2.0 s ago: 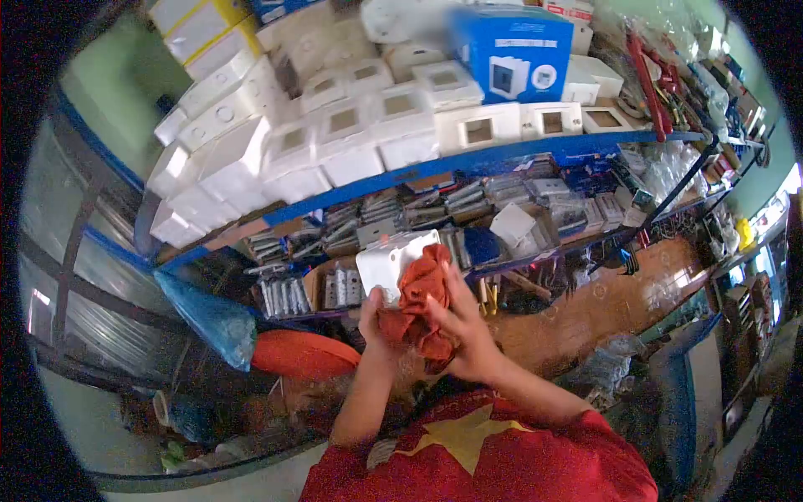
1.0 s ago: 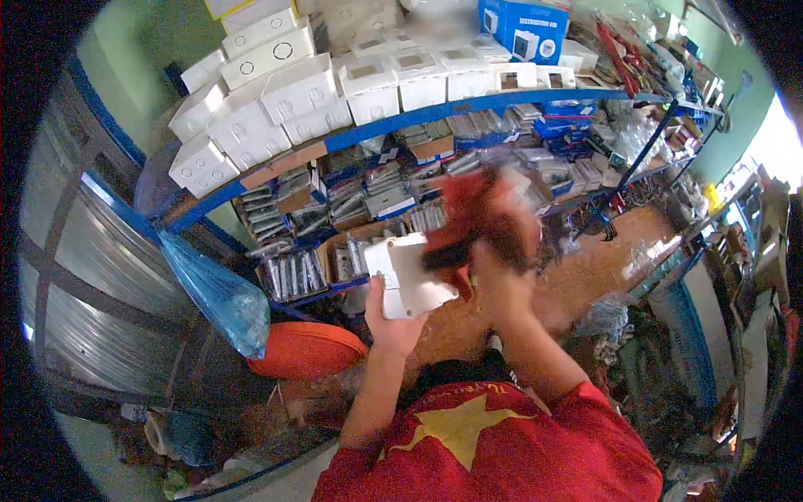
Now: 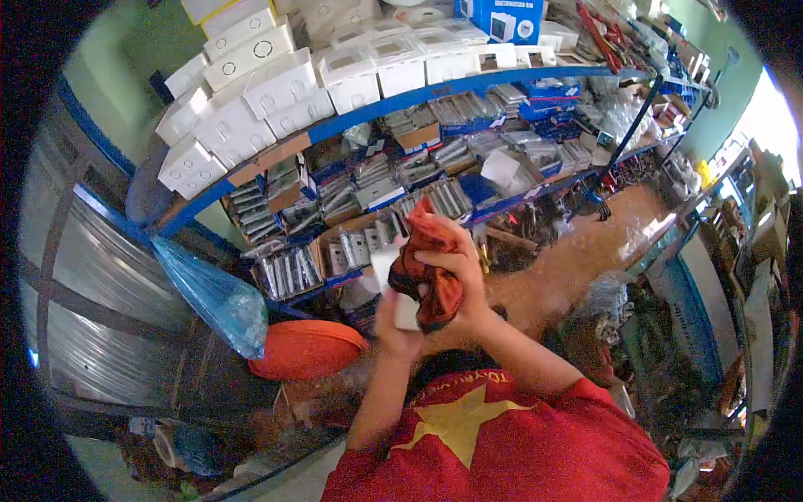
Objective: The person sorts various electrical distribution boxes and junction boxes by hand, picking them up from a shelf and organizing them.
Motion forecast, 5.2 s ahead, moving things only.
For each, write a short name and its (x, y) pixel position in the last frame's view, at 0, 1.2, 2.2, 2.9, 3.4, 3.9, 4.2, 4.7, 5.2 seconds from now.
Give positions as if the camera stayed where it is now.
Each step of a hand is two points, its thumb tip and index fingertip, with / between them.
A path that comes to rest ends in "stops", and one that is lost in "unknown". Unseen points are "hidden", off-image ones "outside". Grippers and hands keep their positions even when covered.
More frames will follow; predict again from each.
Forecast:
white square junction box: (397, 284) (393, 268) (404, 266) (385, 278) (385, 271) (375, 283) (375, 284) (401, 310) (413, 329)
red cleaning cloth: (429, 270) (437, 275) (437, 288) (436, 289) (417, 300) (446, 272) (430, 294) (480, 273) (439, 284)
left hand: (382, 290)/(401, 260) (415, 294)/(366, 248) (410, 284)/(394, 260) (388, 289)/(370, 267) (356, 285)/(401, 251) (333, 289)/(366, 252) (338, 293)/(362, 255) (402, 359)/(372, 271) (428, 364)/(400, 277)
right hand: (421, 283)/(430, 239) (430, 326)/(424, 293) (433, 314)/(438, 288) (427, 314)/(439, 280) (417, 327)/(406, 297) (447, 296)/(445, 255) (422, 316)/(420, 285) (484, 281)/(480, 241) (434, 277)/(429, 253)

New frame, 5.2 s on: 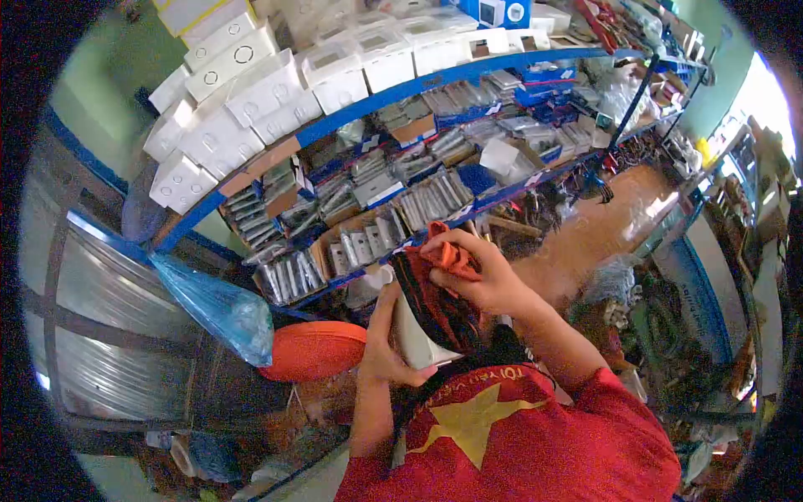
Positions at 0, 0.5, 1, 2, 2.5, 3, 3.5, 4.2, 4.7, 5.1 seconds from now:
white square junction box: (418, 333) (411, 327) (416, 308) (391, 316) (395, 288) (402, 278) (480, 229) (564, 139) (555, 141) (545, 132)
red cleaning cloth: (442, 286) (418, 279) (467, 257) (424, 296) (468, 303) (482, 291) (536, 245) (589, 160) (591, 133) (578, 137)
left hand: (435, 368)/(401, 280) (439, 350)/(397, 267) (434, 355)/(380, 278) (368, 309)/(402, 266) (362, 300)/(389, 264) (439, 299)/(421, 263) (515, 255)/(482, 206) (574, 141)/(523, 96) (568, 147)/(536, 128) (566, 143)/(539, 122)
right hand: (435, 279)/(429, 254) (431, 316)/(419, 272) (485, 243)/(461, 235) (426, 333)/(409, 287) (470, 324)/(460, 283) (456, 304)/(463, 257) (516, 242)/(514, 212) (586, 139)/(561, 140) (598, 128)/(586, 111) (573, 163)/(567, 117)

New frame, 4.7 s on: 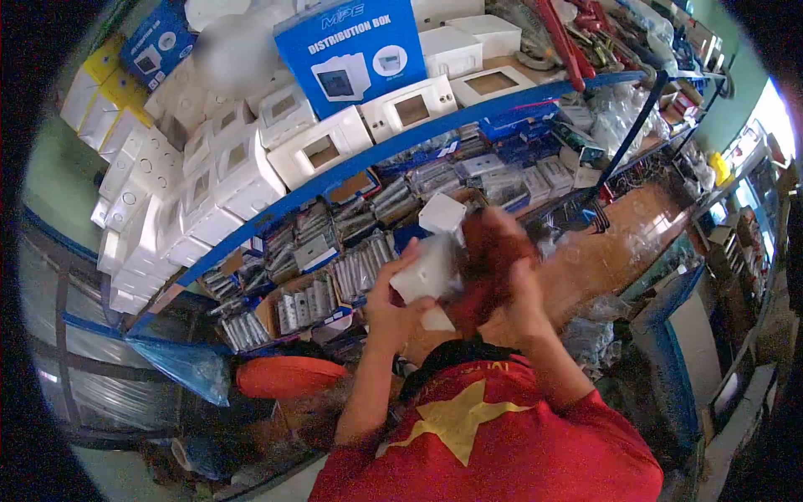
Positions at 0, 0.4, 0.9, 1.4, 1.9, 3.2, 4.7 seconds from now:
white square junction box: (427, 279) (409, 270) (414, 277) (421, 315) (156, 320) hidden hidden
red cleaning cloth: (487, 266) (453, 282) (466, 273) (476, 343) (378, 327) (452, 299) (304, 400)
white square junction box: (442, 215) (442, 215) (442, 215) (442, 215) (442, 215) (442, 215) (304, 347)
left hand: (437, 295)/(410, 253) (431, 292)/(412, 246) (390, 284)/(388, 247) (401, 334)/(381, 273) (187, 374)/(142, 313) (385, 270)/(383, 250) (272, 365)/(303, 342)
right hand: (499, 260)/(493, 222) (442, 317)/(432, 259) (444, 318)/(457, 263) (458, 307)/(450, 287) (375, 308)/(365, 282) (455, 288)/(460, 263) (301, 410)/(294, 394)

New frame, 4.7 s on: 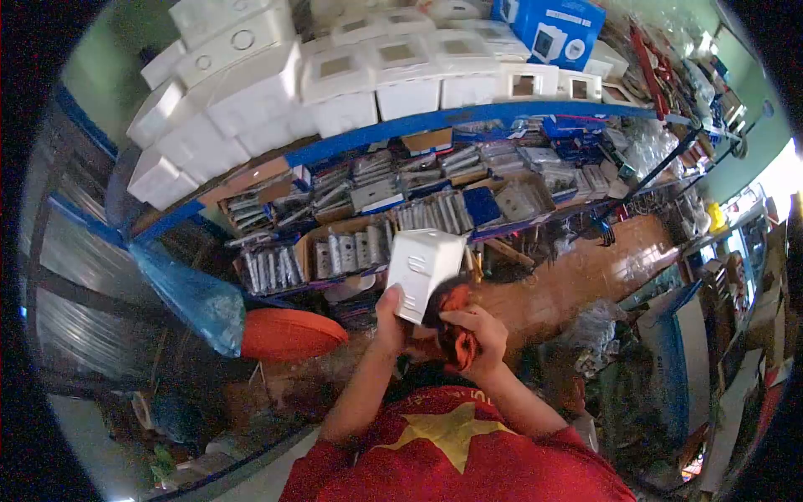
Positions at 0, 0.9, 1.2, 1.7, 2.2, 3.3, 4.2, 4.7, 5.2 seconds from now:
red cleaning cloth: (454, 324) (394, 386) (461, 375) (401, 371) (417, 358) (449, 363) (480, 375) (494, 317) (481, 385)
white square junction box: (424, 272) (371, 319) (365, 316) (376, 318) (385, 323) (401, 340) (421, 358) (472, 392) (443, 374)
left hand: (391, 287)/(417, 268) (318, 318)/(355, 286) (319, 308)/(365, 278) (330, 324)/(377, 309) (340, 329)/(390, 321) (382, 362)/(412, 311) (371, 369)/(420, 317) (465, 426)/(457, 357) (462, 391)/(465, 341)
right hand: (436, 340)/(448, 315) (404, 388)/(396, 366) (443, 384)/(484, 337) (381, 412)/(362, 392) (393, 413)/(370, 400) (428, 337)/(443, 309) (495, 325)/(493, 322) (496, 304)/(488, 304) (472, 350)/(474, 325)

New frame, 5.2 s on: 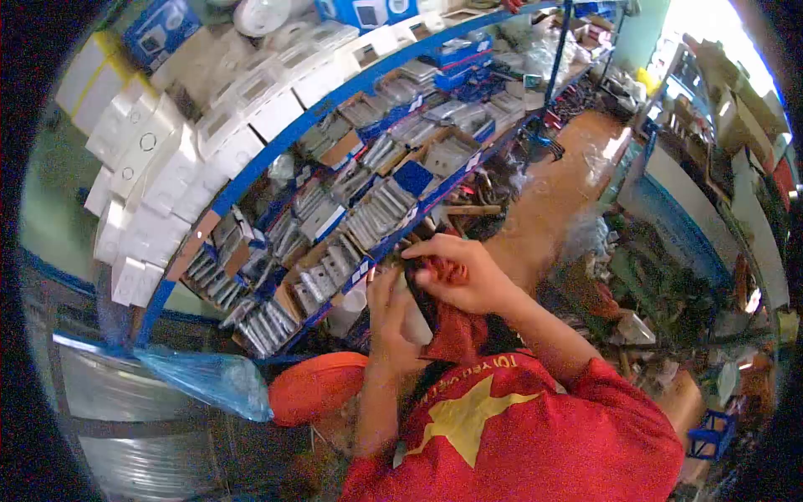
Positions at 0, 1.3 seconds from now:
red cleaning cloth: (452, 307) (445, 263)
white square junction box: (414, 316) (419, 300)

